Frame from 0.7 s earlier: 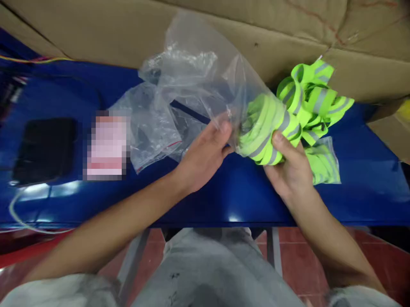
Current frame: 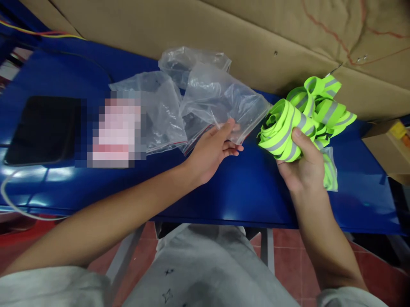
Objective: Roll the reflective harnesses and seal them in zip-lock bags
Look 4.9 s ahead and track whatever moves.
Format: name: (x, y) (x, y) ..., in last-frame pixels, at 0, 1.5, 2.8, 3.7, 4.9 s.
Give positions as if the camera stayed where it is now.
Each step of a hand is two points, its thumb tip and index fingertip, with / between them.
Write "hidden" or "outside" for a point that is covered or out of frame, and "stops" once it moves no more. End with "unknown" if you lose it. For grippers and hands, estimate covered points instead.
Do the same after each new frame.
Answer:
rolled reflective harness: (285, 130) hidden (295, 154) hidden (278, 143)
clear zip-lock bag: (224, 102) (225, 99) (271, 93) (239, 84) (236, 91)
left hand: (235, 117)/(239, 129) (252, 127)/(245, 144) (277, 144)/(256, 150) (264, 161)/(258, 162) (245, 149)/(248, 151)

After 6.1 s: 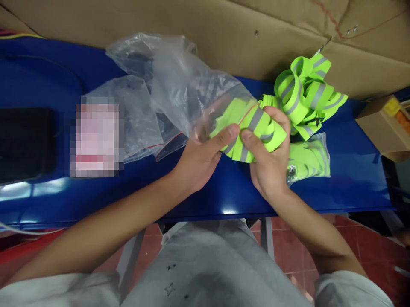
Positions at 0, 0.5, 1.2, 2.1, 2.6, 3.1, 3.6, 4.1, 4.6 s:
rolled reflective harness: (247, 130) (226, 124) (212, 110) (207, 107) (232, 132) (259, 141) (267, 151) (244, 162) (231, 158)
clear zip-lock bag: (202, 94) (189, 99) (168, 76) (194, 92) (231, 132) (256, 143) (262, 151) (246, 159) (233, 153)
empty clear zip-lock bag: (129, 118) (129, 118) (129, 118) (129, 118) (129, 118) (133, 102) (159, 111) stops
left hand: (244, 124)/(238, 102) (232, 120)/(239, 112) (223, 113)/(228, 107) (235, 129)/(235, 132) (252, 132)/(268, 166) (188, 150)/(176, 113) (237, 171)/(251, 114) (224, 158)/(238, 152) (224, 144)/(214, 103)
right hand: (248, 130)/(267, 111) (243, 121)/(252, 114) (215, 143)/(229, 111) (222, 139)/(252, 98) (236, 145)/(253, 140) (298, 132)/(287, 107) (316, 136)/(294, 113) (261, 176)/(253, 169) (270, 150)/(273, 132)

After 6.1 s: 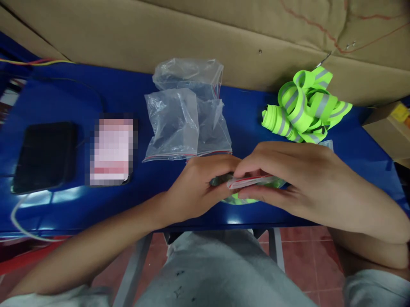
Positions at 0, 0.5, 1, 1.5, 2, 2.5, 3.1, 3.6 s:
rolled reflective harness: (250, 189) (239, 194) (233, 185) (238, 181) (252, 183) (256, 182) (245, 179) (243, 180)
clear zip-lock bag: (250, 186) (245, 187) (234, 178) (239, 174) (254, 176) (258, 176) (247, 174) (246, 175)
left hand: (248, 184)/(250, 182) (248, 185)/(247, 181) (236, 166)/(242, 159) (233, 159)/(234, 154) (258, 160)/(261, 156) (259, 166)/(265, 162) (251, 169)/(260, 160) (252, 175)/(260, 167)

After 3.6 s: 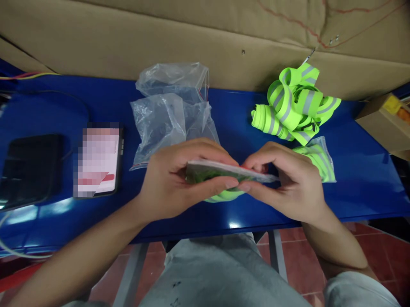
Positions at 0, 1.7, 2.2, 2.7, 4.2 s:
rolled reflective harness: (223, 185) (248, 95) stops
clear zip-lock bag: (225, 179) (251, 91) stops
loose reflective harness: (301, 100) (302, 89) outside (253, 152) (282, 169)
left hand: (234, 179)/(239, 171) (198, 175)/(207, 157) (241, 194)/(250, 166) (249, 179)/(236, 128) (240, 120)/(261, 140)
right hand: (238, 185)/(244, 172) (293, 112)/(296, 98) outside (234, 176)/(232, 145) (285, 207)/(319, 172)

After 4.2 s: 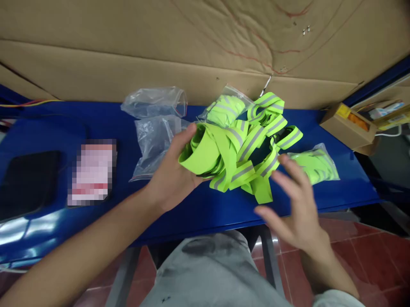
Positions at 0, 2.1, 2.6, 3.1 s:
loose reflective harness: (227, 155) (226, 166) (240, 175) (225, 189)
left hand: (202, 126)/(226, 141) (198, 168)/(204, 148) (217, 183)/(226, 170) (220, 170)/(226, 155)
right hand: (261, 199)/(276, 164) (251, 151)/(233, 157) (244, 170)/(249, 175) (231, 186)/(223, 153)

